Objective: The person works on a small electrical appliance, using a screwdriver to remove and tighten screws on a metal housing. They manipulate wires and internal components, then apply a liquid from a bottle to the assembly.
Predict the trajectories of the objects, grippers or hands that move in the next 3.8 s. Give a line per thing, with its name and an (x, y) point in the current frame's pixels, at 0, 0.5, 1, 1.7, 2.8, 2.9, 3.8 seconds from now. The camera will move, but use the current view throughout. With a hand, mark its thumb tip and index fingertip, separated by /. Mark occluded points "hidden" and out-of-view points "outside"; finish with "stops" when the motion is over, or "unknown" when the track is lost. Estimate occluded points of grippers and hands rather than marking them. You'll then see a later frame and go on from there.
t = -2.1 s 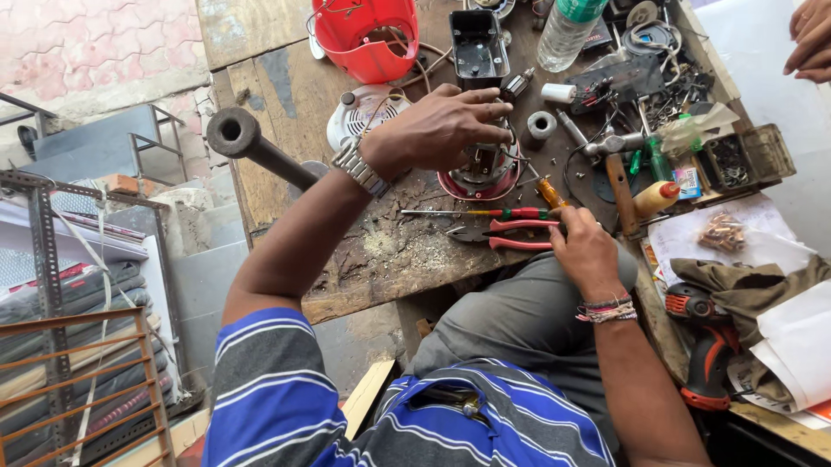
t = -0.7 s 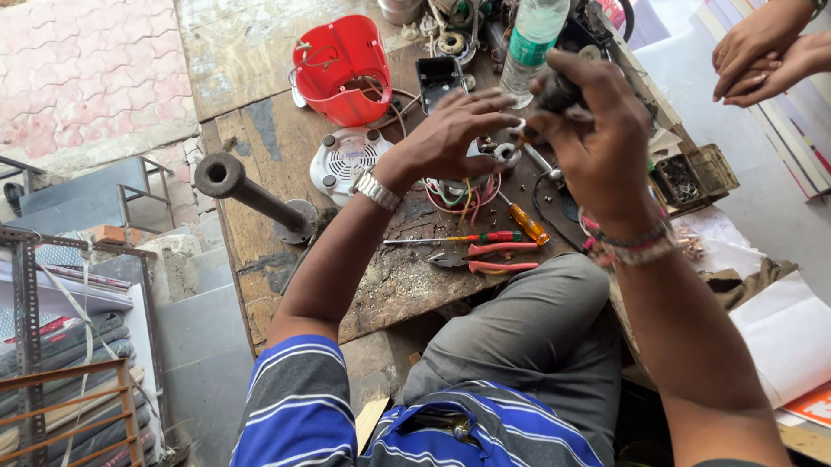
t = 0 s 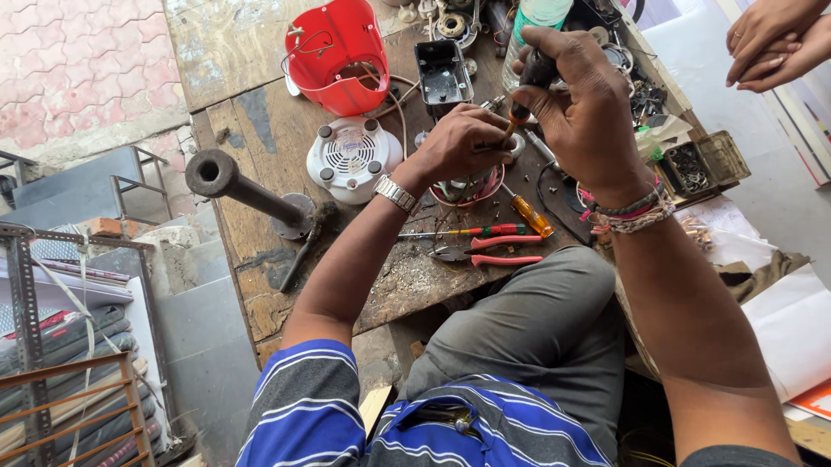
right hand: (515, 86)/(527, 41) (509, 102)/(530, 45) (511, 115)/(515, 49) (495, 114)/(507, 46) (499, 106)/(517, 31) stops

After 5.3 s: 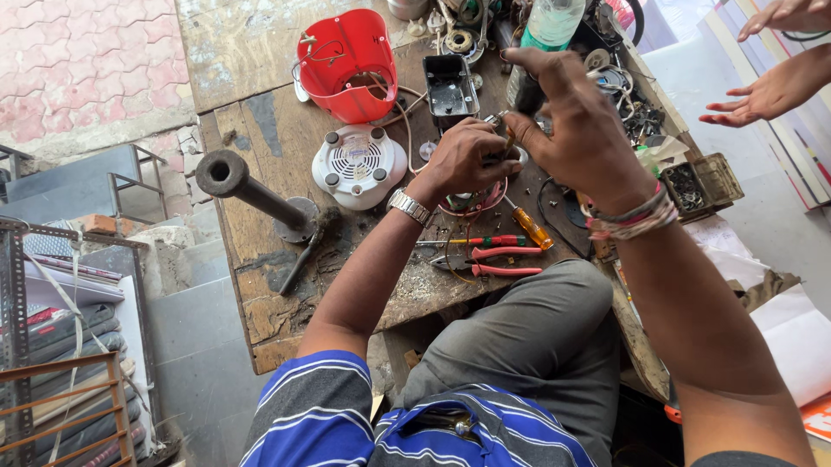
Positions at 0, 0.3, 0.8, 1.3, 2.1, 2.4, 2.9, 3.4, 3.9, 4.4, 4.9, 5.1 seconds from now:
black-handled screwdriver: (526, 106) (527, 103) (533, 103) (523, 108) (527, 103) (532, 108) (528, 122) (520, 128) (517, 126) (515, 123) (539, 119) (527, 115)
right hand: (505, 124)/(515, 54) (507, 118)/(519, 50) (508, 116)/(533, 45) (505, 120)/(523, 51) (509, 120)/(519, 62) (511, 111)/(538, 58) (536, 74)/(526, 93) (528, 85)/(526, 114) (558, 62)/(538, 100) (523, 96)/(496, 116) (575, 63)/(540, 92) (541, 71)/(528, 98)

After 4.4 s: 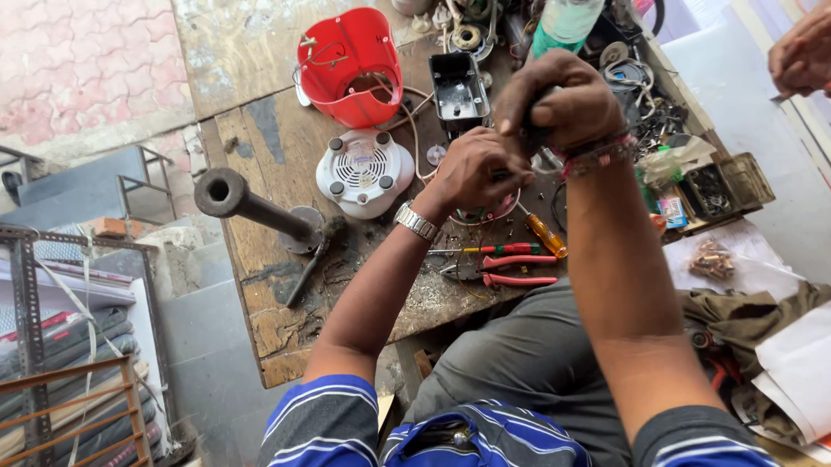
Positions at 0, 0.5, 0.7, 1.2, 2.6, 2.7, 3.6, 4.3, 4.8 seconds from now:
black-handled screwdriver: (531, 136) (556, 127) (543, 124) (535, 129) (549, 131) (553, 135) (540, 127) (552, 129) (548, 118)
left hand: (529, 183)/(521, 176) (530, 180)/(518, 169) (528, 179)/(512, 171) (526, 180)/(503, 177) (535, 194)/(510, 193) (536, 195)/(509, 193) (529, 187)/(509, 179) (532, 197)/(514, 191) (532, 194)/(512, 186)
right hand: (541, 108)/(510, 128) (597, 67)/(556, 97) (559, 76)/(544, 104) (542, 75)/(535, 103) (554, 100)/(549, 123) (557, 96)/(553, 120) (549, 103)/(540, 125) (555, 108)/(547, 126) (558, 111)/(546, 135)

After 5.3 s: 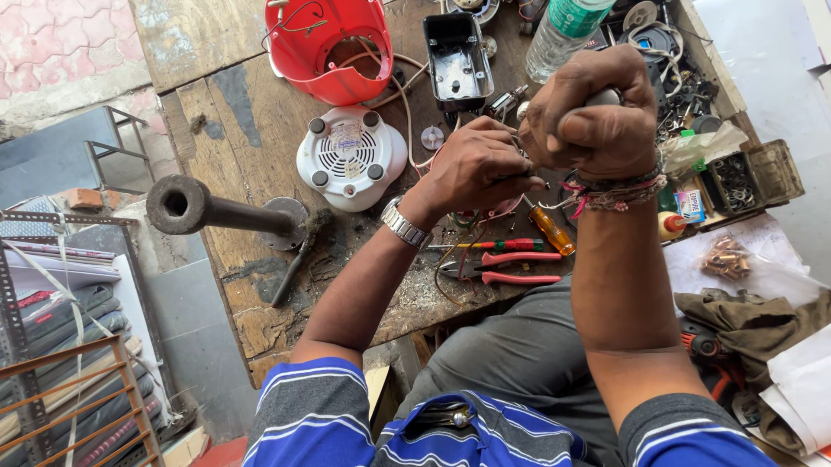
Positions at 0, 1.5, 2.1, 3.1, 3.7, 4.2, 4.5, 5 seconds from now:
black-handled screwdriver: (567, 127) (667, 205) (562, 205) (577, 229) stops
metal electric motor with wires: (487, 178) (478, 153) (480, 148) (438, 118) (465, 157) (494, 170) (520, 130) (511, 176)
left hand: (536, 190)/(515, 181) (386, 140)/(379, 125) (495, 181)/(414, 125) (455, 139)/(367, 90) (457, 189)/(417, 109) (470, 214)/(449, 117) (449, 156)/(452, 133) (412, 118)/(414, 93)
right hand: (581, 123)/(562, 138) (642, 167)/(659, 157) (553, 209)/(557, 194) (538, 212)/(542, 195) (494, 216)/(500, 169) (509, 217)/(489, 183) (538, 185)/(517, 158) (531, 219)/(513, 187)

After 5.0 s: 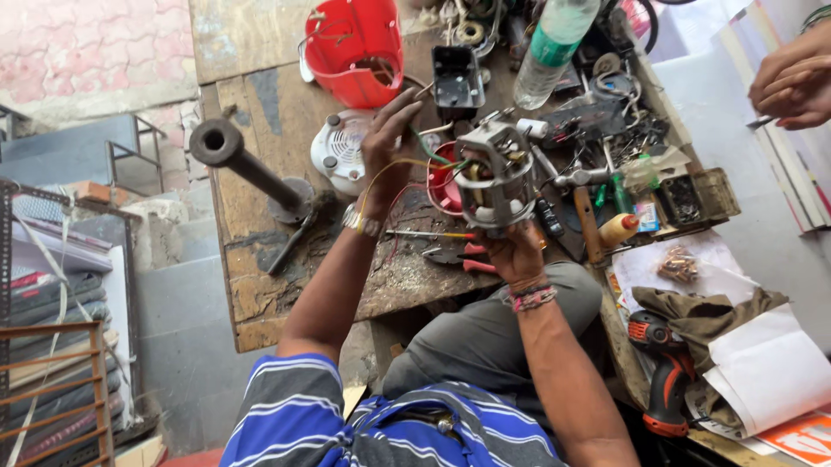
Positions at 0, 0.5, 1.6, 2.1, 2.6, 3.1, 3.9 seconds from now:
left hand: (415, 119)/(418, 97) (400, 135)/(417, 105) (482, 205)/(462, 167) (478, 196)/(450, 152) (475, 202)/(429, 141) (478, 206)/(428, 142) (495, 219)/(430, 138)
right hand: (510, 214)/(496, 189) (518, 212)/(498, 190) (495, 217)/(514, 177) (491, 223)/(518, 181) (496, 226)/(526, 190) (511, 231)/(529, 193) (491, 237)/(513, 204)

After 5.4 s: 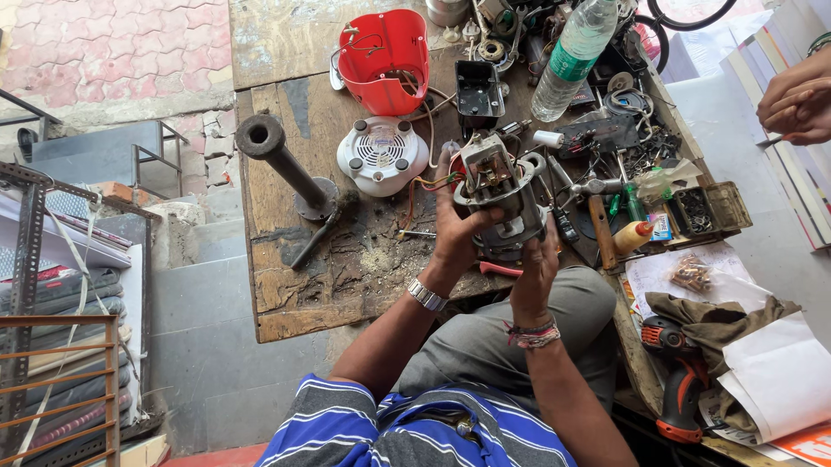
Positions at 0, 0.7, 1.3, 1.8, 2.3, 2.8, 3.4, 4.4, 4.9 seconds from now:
black-handled screwdriver: (562, 221) (562, 221) (562, 221) (562, 221) (562, 221) (562, 221) (562, 221) (557, 214) (635, 157)
metal electric motor with wires: (500, 195) (500, 192) (503, 191) (497, 190) (490, 113) (493, 152) (487, 173) (496, 167) (495, 168)
left hand: (496, 217)/(451, 147) (495, 212)/(447, 146) (500, 215)/(450, 144) (495, 214)/(446, 144) (508, 150)/(426, 70) (510, 182)/(449, 93) (491, 211)/(451, 136) (502, 152)/(498, 140) (508, 150)/(502, 145)
right hand: (530, 241)/(534, 210) (525, 241)/(537, 210) (503, 245)/(535, 215) (502, 245)/(531, 215) (527, 212)/(551, 179) (514, 205)/(512, 159) (575, 213)/(582, 189) (555, 225)/(576, 199) (622, 160)/(651, 131)

